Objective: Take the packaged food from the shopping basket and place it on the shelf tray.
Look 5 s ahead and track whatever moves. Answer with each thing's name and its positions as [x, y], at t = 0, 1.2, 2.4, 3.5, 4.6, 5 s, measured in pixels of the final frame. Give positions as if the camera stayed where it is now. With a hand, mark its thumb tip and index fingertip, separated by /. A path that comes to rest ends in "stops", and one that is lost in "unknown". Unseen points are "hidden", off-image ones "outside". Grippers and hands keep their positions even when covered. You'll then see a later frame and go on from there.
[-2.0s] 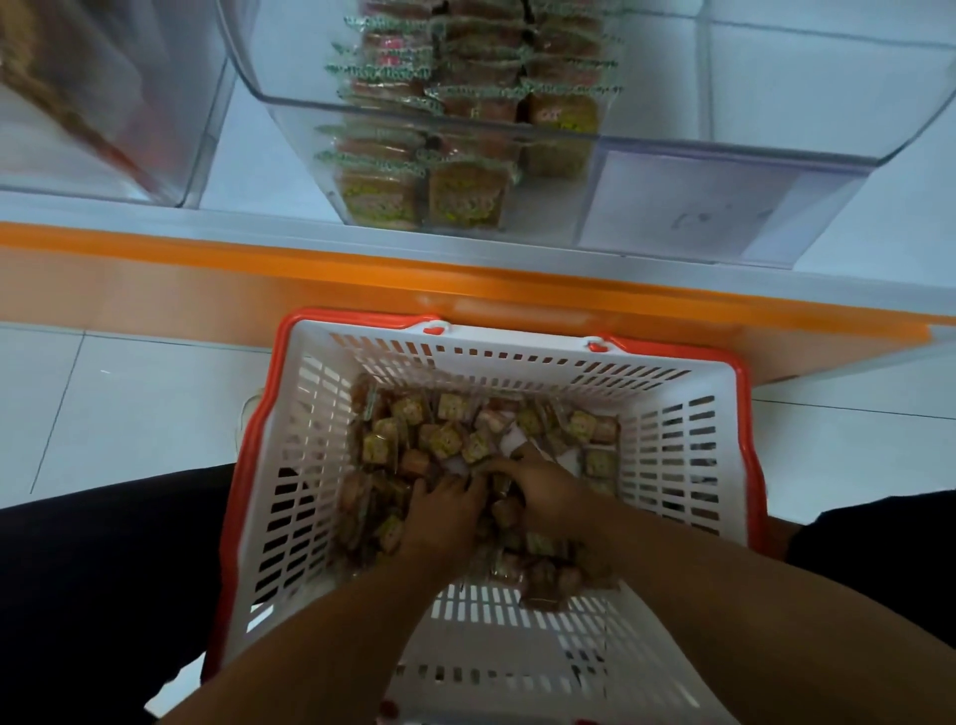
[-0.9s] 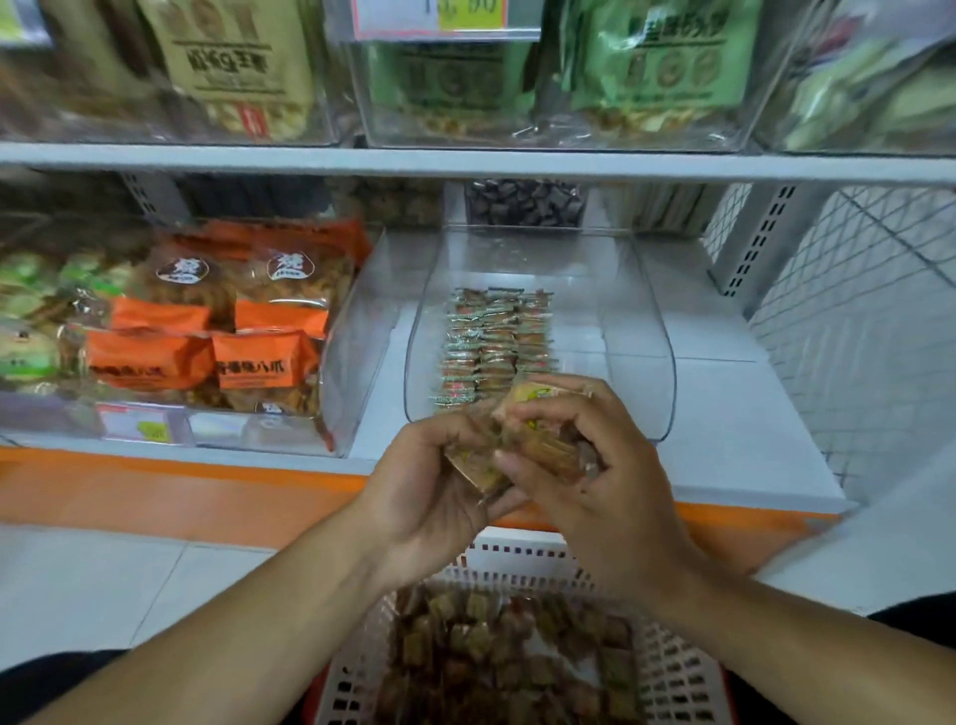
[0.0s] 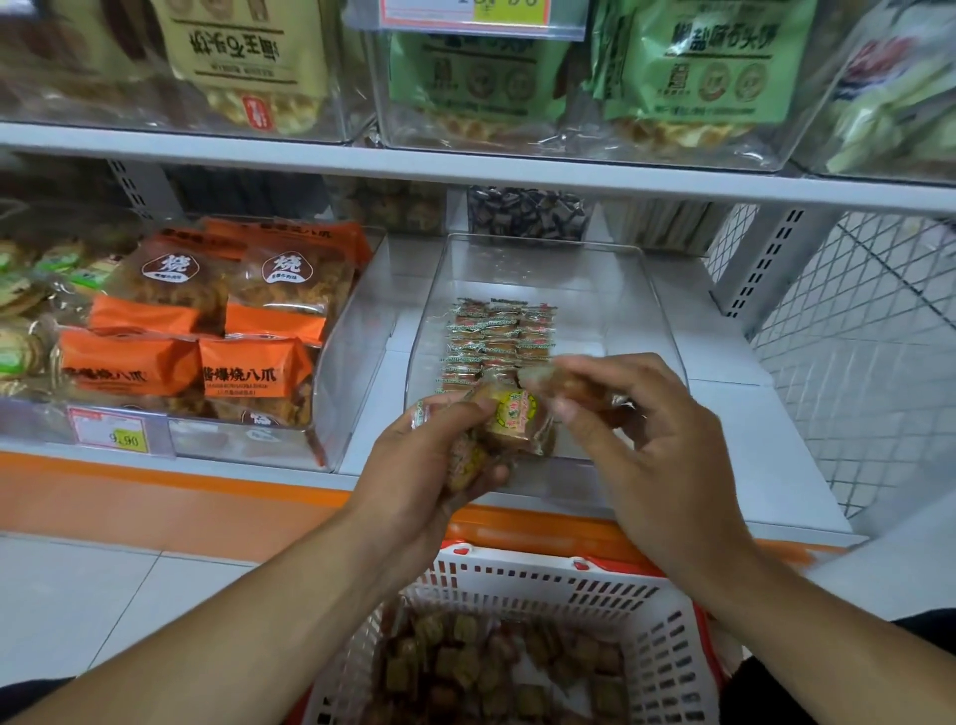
handful of small wrapped snack cubes: [511, 422] [516, 420] [476, 414] [585, 322] [566, 331] [566, 331]
left hand: [493, 406]/[497, 403] [485, 359]/[510, 383] [475, 341]/[495, 365] [557, 408]/[550, 342] [534, 428]/[526, 406] outside/[419, 687]
right hand: [558, 409]/[556, 361] [550, 456]/[547, 390] [552, 443]/[541, 450] [578, 346]/[575, 319] [601, 269]/[601, 223] [506, 682]/[504, 695]

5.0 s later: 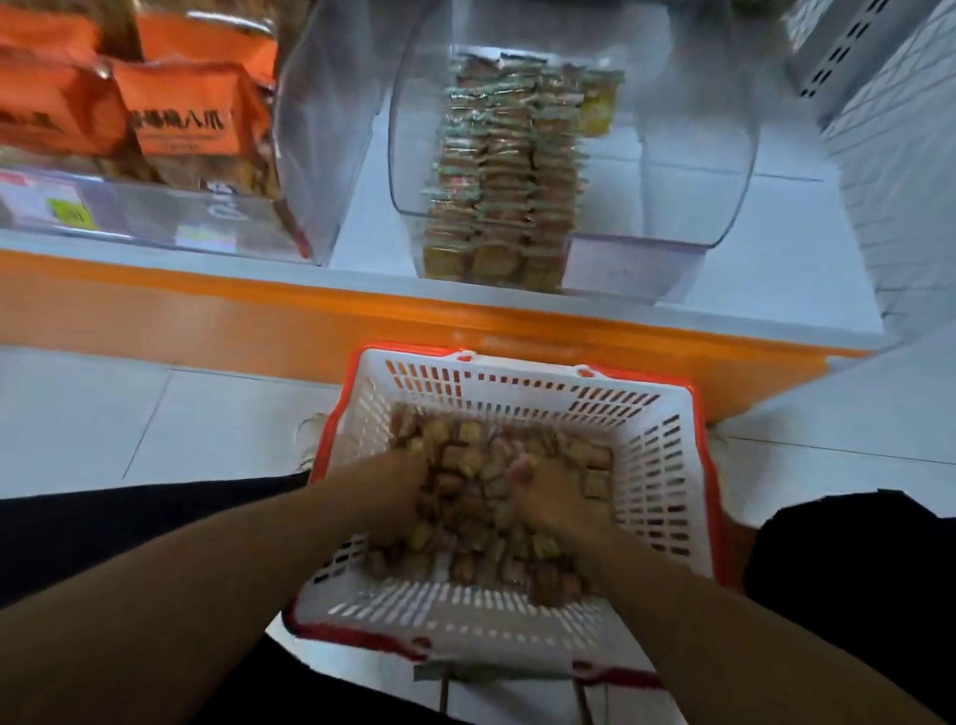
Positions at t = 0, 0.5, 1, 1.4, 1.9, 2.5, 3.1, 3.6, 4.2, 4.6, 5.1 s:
handful of small wrapped snack cubes: hidden hidden hidden [450, 464] [515, 290] [575, 114] [582, 142] [571, 159] [583, 184] [590, 137] [547, 146]
left hand: [423, 515]/[426, 471] [441, 544]/[421, 466] [425, 515]/[430, 479] [453, 477]/[442, 467] [520, 347]/[554, 309] [588, 175]/[587, 127] [595, 149]/[587, 131] [597, 156]/[601, 125] [597, 227]/[623, 161] [523, 79]/[528, 113] [502, 30]/[529, 37]
right hand: [506, 468]/[504, 478] [480, 498]/[446, 450] [451, 508]/[445, 466] [476, 476]/[456, 470] [505, 297]/[497, 218] [636, 51]/[608, 13] [666, 68]/[671, 31] [604, 186]/[579, 136] [605, 171]/[563, 169] [671, 103]/[609, 105] [561, 141]/[516, 119]

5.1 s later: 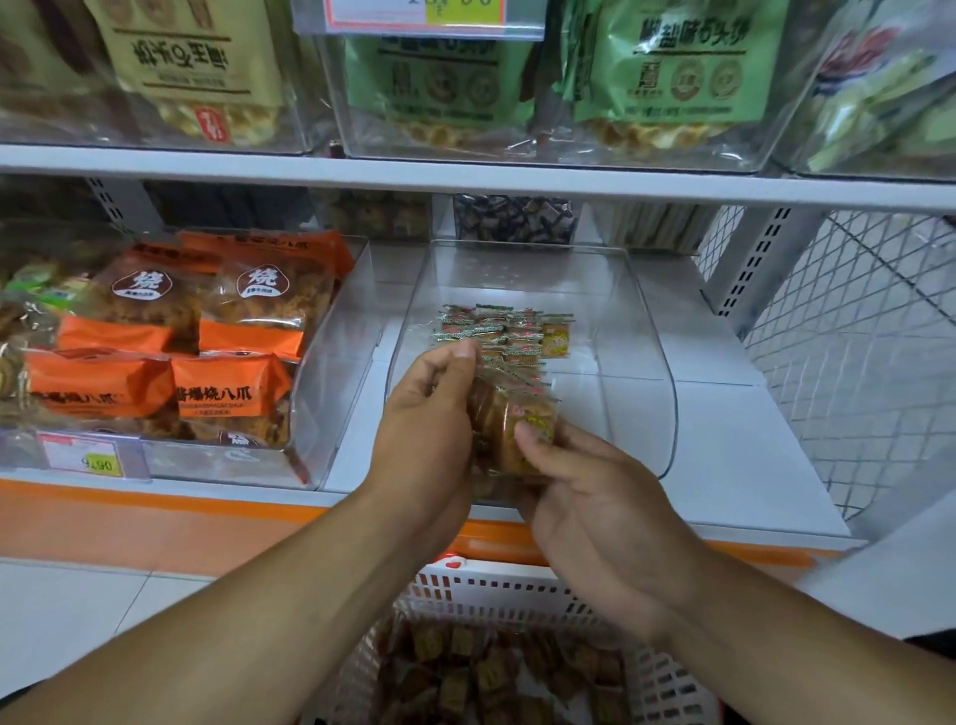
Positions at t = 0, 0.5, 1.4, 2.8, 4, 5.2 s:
handful of small wrapped snack cubes: [508, 423] [494, 407] [534, 392] [557, 354] stops
left hand: [469, 344]/[489, 347] [475, 345]/[465, 321] [500, 337]/[558, 364] [531, 437]/[510, 417] outside outside/[469, 722]
right hand: [516, 431]/[482, 403] [482, 452]/[467, 374] [508, 445]/[511, 334] [569, 383]/[590, 324] outside/[511, 716] outside/[475, 709]

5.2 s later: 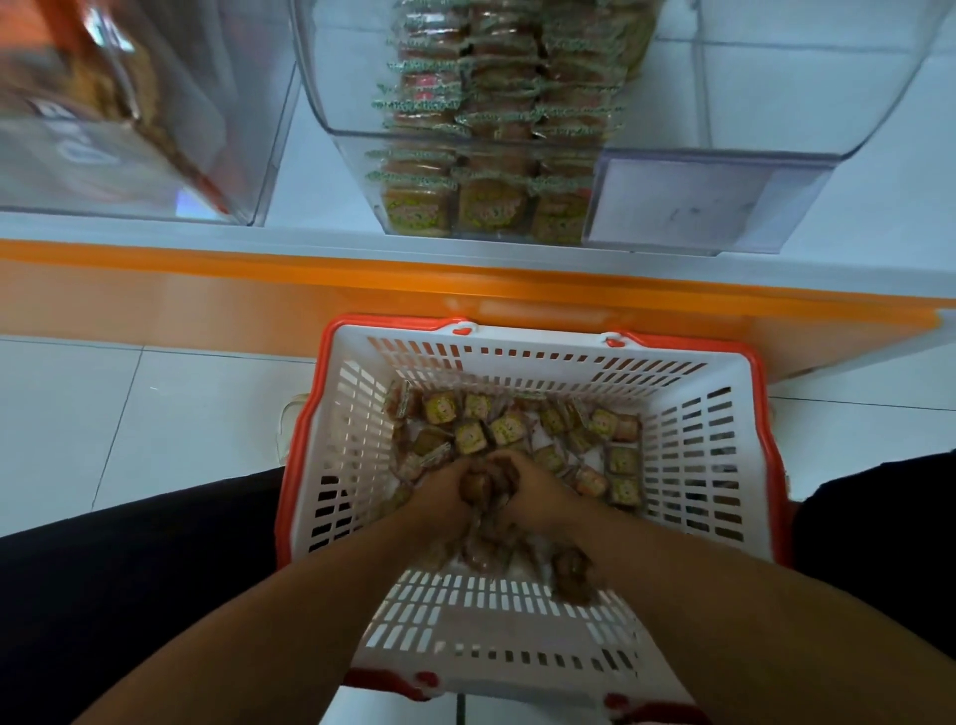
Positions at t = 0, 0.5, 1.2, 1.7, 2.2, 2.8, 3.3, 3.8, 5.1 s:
handful of small wrapped snack cubes: [487, 484] [490, 427] [533, 68] [525, 43] [529, 80] [522, 109] [449, 81] [517, 23] [543, 81]
left hand: [468, 500]/[483, 472] [485, 392]/[527, 445] [636, 141]/[594, 71] [624, 63]/outside [584, 154]/outside [554, 208]/outside [528, 76]/outside outside [660, 6]/outside
right hand: [491, 514]/[489, 463] [519, 453]/[493, 390] outside outside [646, 8]/[486, 112] [669, 26]/[523, 58] outside [644, 70]/[686, 3] outside

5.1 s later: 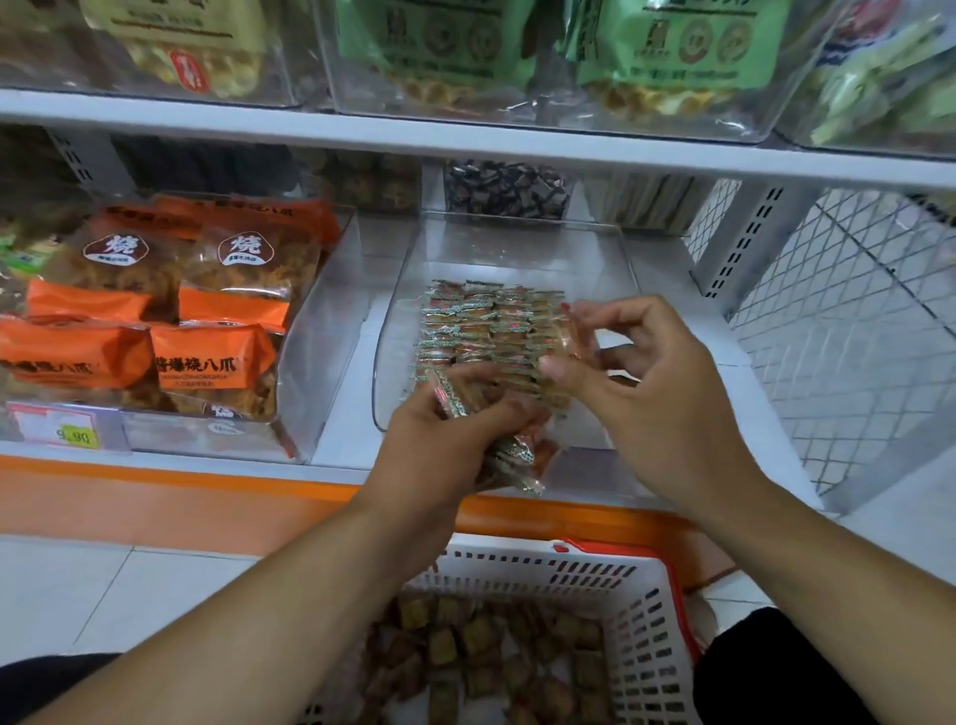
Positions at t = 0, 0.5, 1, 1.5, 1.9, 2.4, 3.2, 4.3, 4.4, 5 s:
handful of small wrapped snack cubes: [493, 426] [503, 438] [516, 412] [519, 405] [523, 405] [523, 392] [517, 416] [499, 386] [502, 391] [425, 346]
left hand: [537, 412]/[515, 375] [508, 380]/[514, 397] [502, 342]/[542, 387] [523, 381]/[529, 381] [531, 383]/[534, 379] [538, 392]/[534, 376] [543, 474]/[553, 402] [501, 390]/[497, 345] [512, 393]/[505, 346] [490, 358]/[467, 332]
right hand: [544, 358]/[577, 326] [501, 521]/[496, 364] [528, 414]/[514, 321] [554, 389]/[537, 362] [561, 372]/[530, 368] [581, 380]/[535, 344] [561, 418]/[529, 401] [547, 417]/[508, 367] [555, 426]/[513, 375] [579, 387]/[578, 334]

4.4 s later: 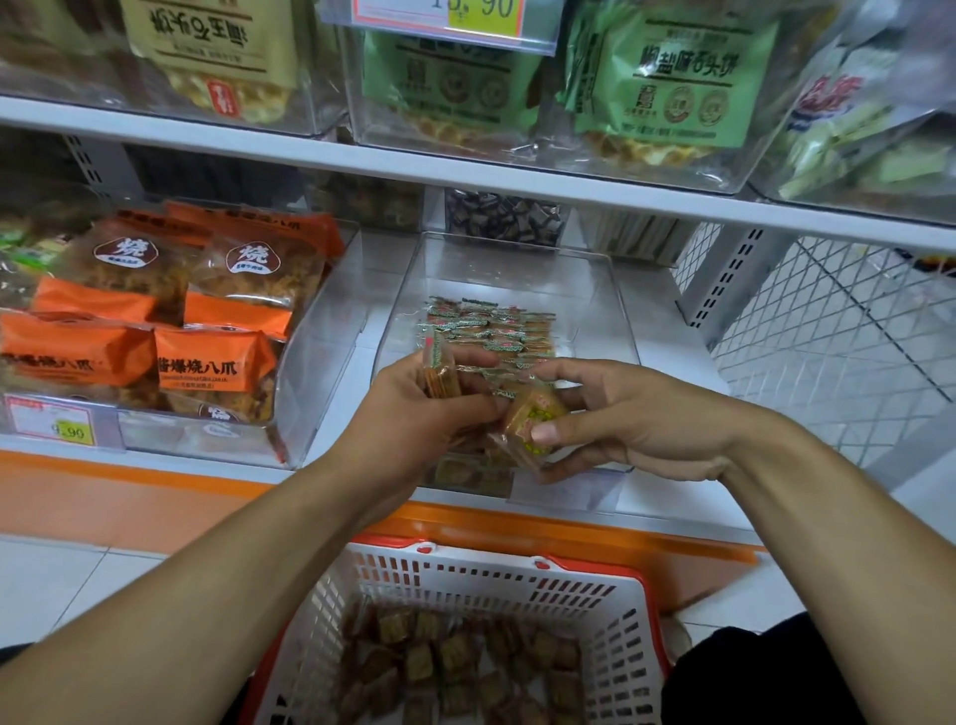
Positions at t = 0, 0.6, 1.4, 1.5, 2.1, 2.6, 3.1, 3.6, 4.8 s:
handful of small wrapped snack cubes: [493, 407] [422, 361] [434, 377] [434, 378] [441, 386] [465, 401] [501, 398] [499, 452] [540, 438]
left hand: [503, 409]/[497, 364] [483, 375]/[462, 349] [494, 401]/[479, 378] [495, 403]/[480, 381] [499, 414]/[485, 391] [521, 451]/[528, 415] [476, 335]/[511, 357] [478, 343]/[508, 339] [506, 510]/[497, 443]
right hand: [542, 442]/[504, 392] [566, 406]/[567, 356] [561, 447]/[556, 385] [562, 447]/[558, 381] [524, 442]/[567, 333] [505, 401]/[464, 316] [541, 386]/[526, 355] [509, 472]/[486, 415] [573, 453]/[554, 459]

